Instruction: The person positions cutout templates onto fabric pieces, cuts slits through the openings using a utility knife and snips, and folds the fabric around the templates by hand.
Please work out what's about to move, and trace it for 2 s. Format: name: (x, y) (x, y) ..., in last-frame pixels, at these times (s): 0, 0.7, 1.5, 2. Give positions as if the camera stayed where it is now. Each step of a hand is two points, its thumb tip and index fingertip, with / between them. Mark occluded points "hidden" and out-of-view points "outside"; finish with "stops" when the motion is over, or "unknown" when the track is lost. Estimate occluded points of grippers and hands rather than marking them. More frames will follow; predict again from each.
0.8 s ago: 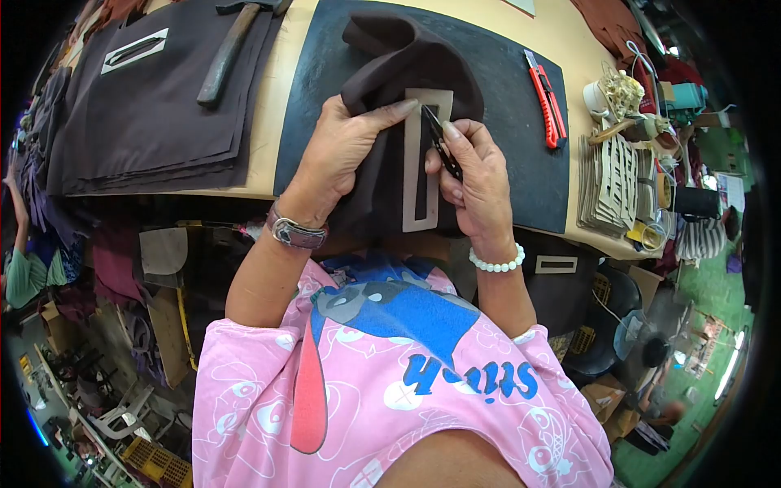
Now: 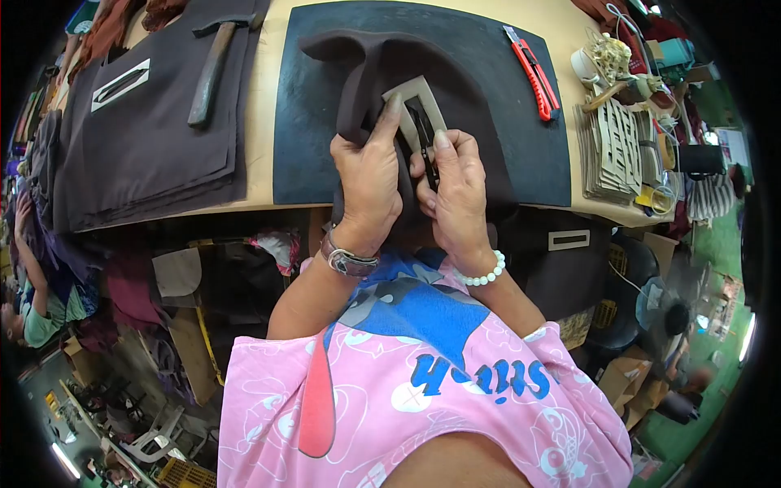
dark brown fabric piece with beige slot template: (415, 128) (417, 125) (408, 135) (389, 133)
black thread snips: (426, 149) (433, 146) (433, 111) (468, 78)
left hand: (402, 102)/(389, 85) (410, 109)/(400, 91) (413, 105)/(411, 89) (382, 72)/(381, 59)
right hand: (442, 132)/(434, 142) (442, 126)/(444, 133) (437, 111)/(433, 95) (439, 94)/(443, 94)

